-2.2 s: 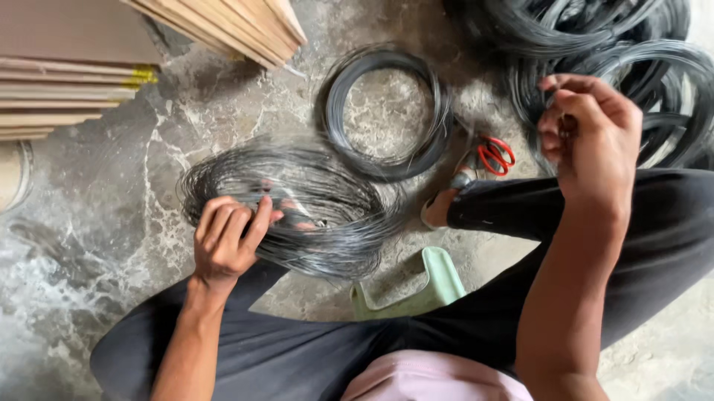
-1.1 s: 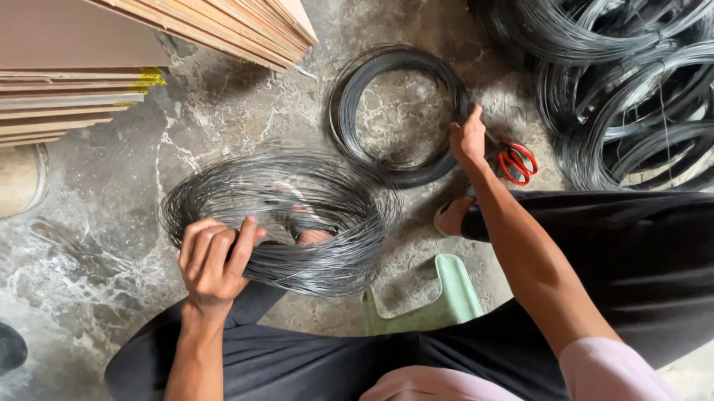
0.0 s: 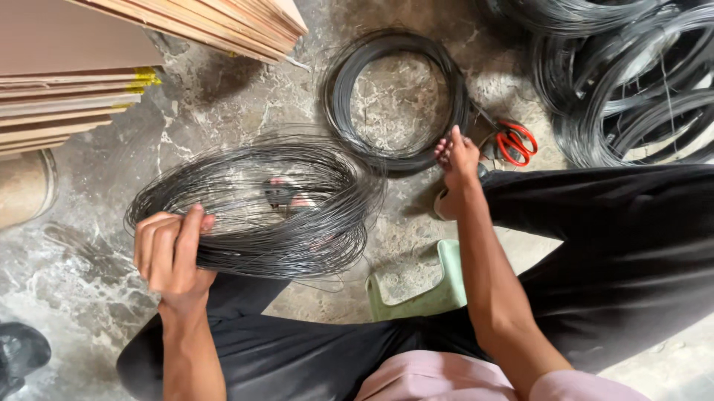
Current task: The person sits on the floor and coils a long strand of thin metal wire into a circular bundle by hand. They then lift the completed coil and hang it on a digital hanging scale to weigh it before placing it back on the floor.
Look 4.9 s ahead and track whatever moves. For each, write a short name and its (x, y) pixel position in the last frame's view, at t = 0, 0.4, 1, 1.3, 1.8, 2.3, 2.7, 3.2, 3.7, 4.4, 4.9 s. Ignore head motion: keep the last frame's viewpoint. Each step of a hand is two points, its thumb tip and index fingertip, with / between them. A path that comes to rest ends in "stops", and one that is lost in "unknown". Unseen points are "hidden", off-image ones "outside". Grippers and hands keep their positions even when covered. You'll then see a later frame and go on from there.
loose bundle of thin wire loops: (254, 208) (284, 217) (254, 211) (258, 217) (279, 196) (268, 205) (244, 215) (263, 238) (293, 229) (341, 219) (340, 215)
left hand: (213, 214)/(205, 207) (244, 212)/(239, 206) (215, 213)/(209, 208) (222, 211)/(218, 208) (269, 204)/(260, 197) (252, 208)/(247, 203) (201, 223)/(191, 218) (215, 241)/(206, 233) (287, 230)/(282, 224) (352, 217)/(375, 212) (351, 215)/(352, 212)
right hand: (453, 126)/(447, 136) (431, 120)/(449, 125) (454, 121)/(461, 116) (447, 132)/(503, 120) (432, 67)/(430, 64) (462, 114)/(464, 120) (475, 106)/(498, 98) (409, 162)/(408, 167) (470, 109)/(465, 106) (404, 200)/(399, 181) (397, 170)/(404, 158)

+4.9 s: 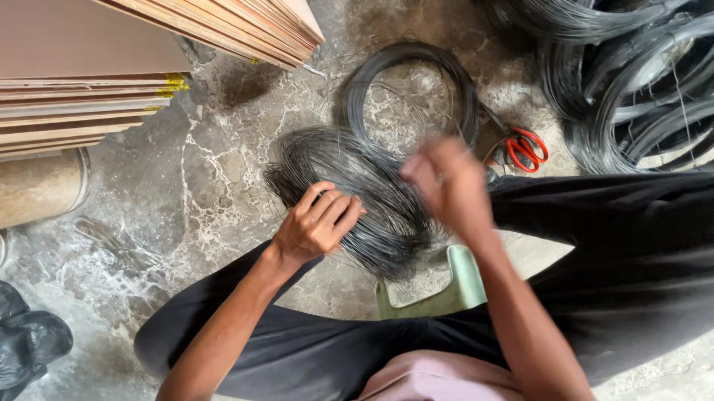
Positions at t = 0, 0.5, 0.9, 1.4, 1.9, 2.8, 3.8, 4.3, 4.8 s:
loose bundle of thin wire loops: (346, 203) (345, 205) (331, 206) (335, 203) (329, 204) (344, 173) (332, 176) stops
left hand: (356, 203)/(358, 201) (348, 213)/(351, 213) (331, 208)/(334, 210) (332, 207)/(334, 206) (337, 213)/(342, 214) (350, 183)/(356, 181) (339, 180)/(348, 181) (345, 180)/(347, 178) (339, 184)/(343, 182)
right hand: (402, 164)/(409, 153) (406, 119)/(415, 94) (415, 109)/(409, 110) (430, 94)/(426, 89) (438, 104)/(444, 93) (451, 74)/(498, 22) (435, 87)/(471, 52) (424, 128)/(442, 72) (446, 110)/(452, 86)

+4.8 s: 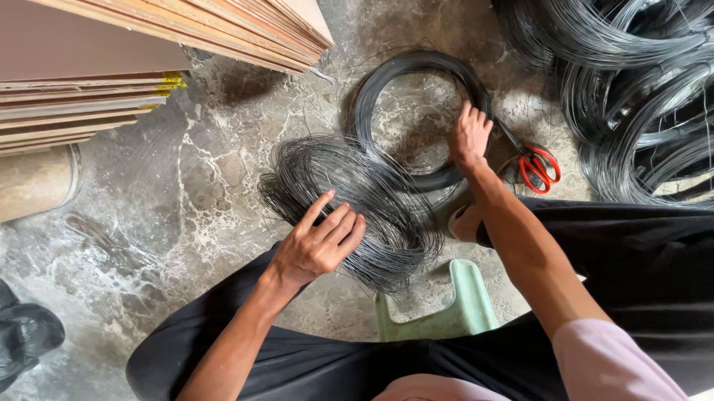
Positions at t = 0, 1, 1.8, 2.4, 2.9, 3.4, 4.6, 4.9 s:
loose bundle of thin wire loops: (349, 212) (374, 257) (362, 270) (368, 268) (384, 283) (383, 280) (368, 270) (370, 268)
small bunch of thin wire strands: hidden (480, 177) (463, 232) (461, 249) hidden hidden hidden hidden
left hand: (356, 226)/(360, 221) (377, 267)/(380, 255) (368, 270)/(376, 273) (395, 288)/(397, 283) (411, 307)/(413, 305) (397, 296)/(406, 333) (364, 274)/(366, 287) (376, 274)/(371, 283)
right hand: (460, 124)/(469, 100) (506, 158)/(499, 153) (454, 240)/(453, 222) (421, 191)/(406, 181) (372, 155)/(362, 157) (358, 160)/(367, 150) (561, 162)/(538, 123) (403, 249)/(399, 213)

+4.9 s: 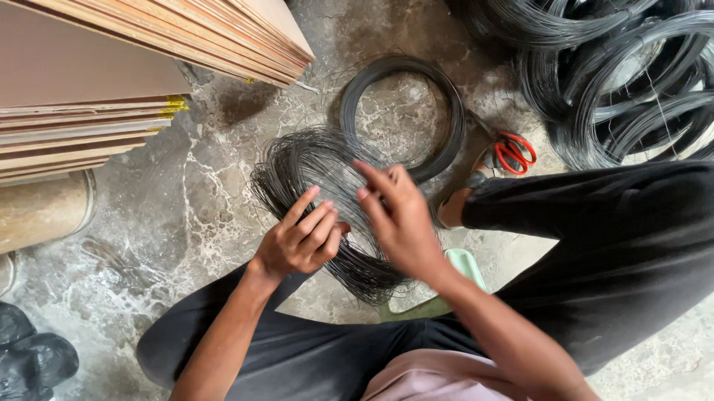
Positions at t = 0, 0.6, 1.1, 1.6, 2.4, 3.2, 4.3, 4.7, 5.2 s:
loose bundle of thin wire loops: (337, 214) (342, 217) (326, 217) (337, 211) (298, 226) (325, 225) (311, 229) (324, 222) (333, 225)
left hand: (343, 220)/(338, 226) (335, 232)/(340, 229) (330, 218)/(334, 237) (313, 230)/(309, 251) (288, 232)/(288, 233) (320, 226)/(333, 235) (310, 229)/(303, 231) (332, 218)/(334, 220) (333, 218)/(329, 213)
right hand: (363, 194)/(356, 162) (318, 228)/(311, 187) (386, 260)/(369, 239) (337, 283)/(335, 222) (463, 103)/(450, 109) (323, 236)/(317, 205) (479, 110)/(467, 96) (362, 217)/(351, 196) (379, 215)/(370, 210)

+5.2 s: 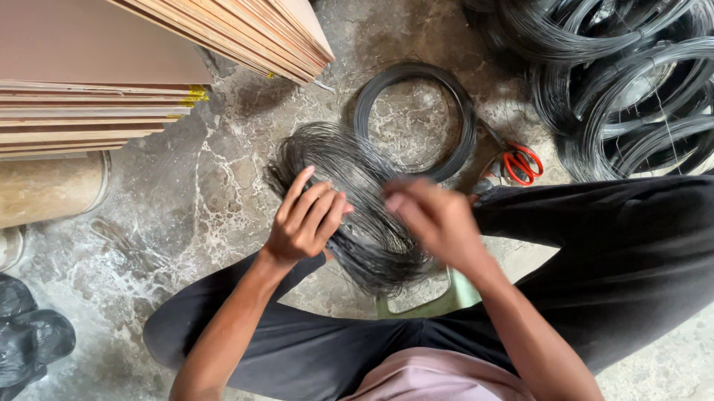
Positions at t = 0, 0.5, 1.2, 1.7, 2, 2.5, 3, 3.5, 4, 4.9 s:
loose bundle of thin wire loops: (348, 207) (313, 210) (338, 201) (343, 202) (331, 200) (336, 201) (350, 200) (342, 180) (349, 169) (329, 200)
left hand: (348, 201)/(346, 195) (301, 204)/(288, 200) (332, 185)/(327, 179) (339, 198)/(329, 194) (329, 193)/(316, 188) (336, 191)/(332, 182) (344, 188)/(339, 179) (353, 188)/(329, 187) (362, 192)/(369, 189) (329, 201)/(314, 206)
right hand: (392, 201)/(383, 197) (484, 109)/(479, 108) (350, 211)/(336, 195) (423, 151)/(436, 126) (437, 117)/(436, 117) (396, 181)/(386, 169) (353, 221)/(342, 206) (361, 246)/(363, 221) (362, 242)/(365, 219) (487, 94)/(477, 91)

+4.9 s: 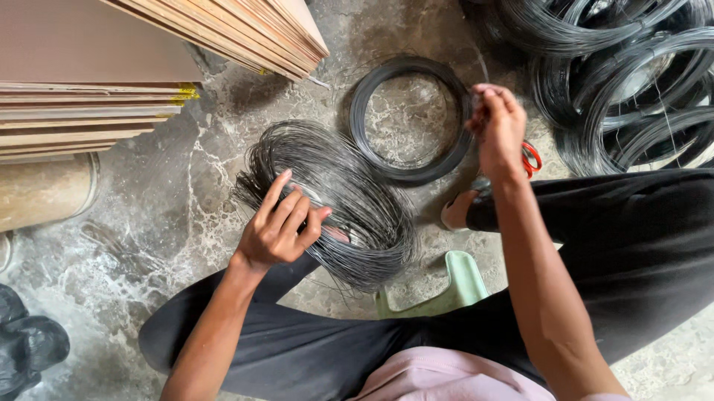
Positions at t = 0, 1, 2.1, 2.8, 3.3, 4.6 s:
loose bundle of thin wire loops: (329, 205) (343, 204) (342, 208) (356, 206) (354, 207) (348, 210)
left hand: (329, 206)/(313, 211) (346, 201)/(353, 195) (348, 211)/(331, 208) (339, 209)/(346, 206) (350, 210)/(339, 207) (338, 207)/(345, 209)
right hand: (488, 91)/(477, 88) (358, 233)/(345, 214) (488, 137)/(478, 121) (358, 230)/(345, 209) (437, 129)/(492, 92) (371, 228)/(352, 207)

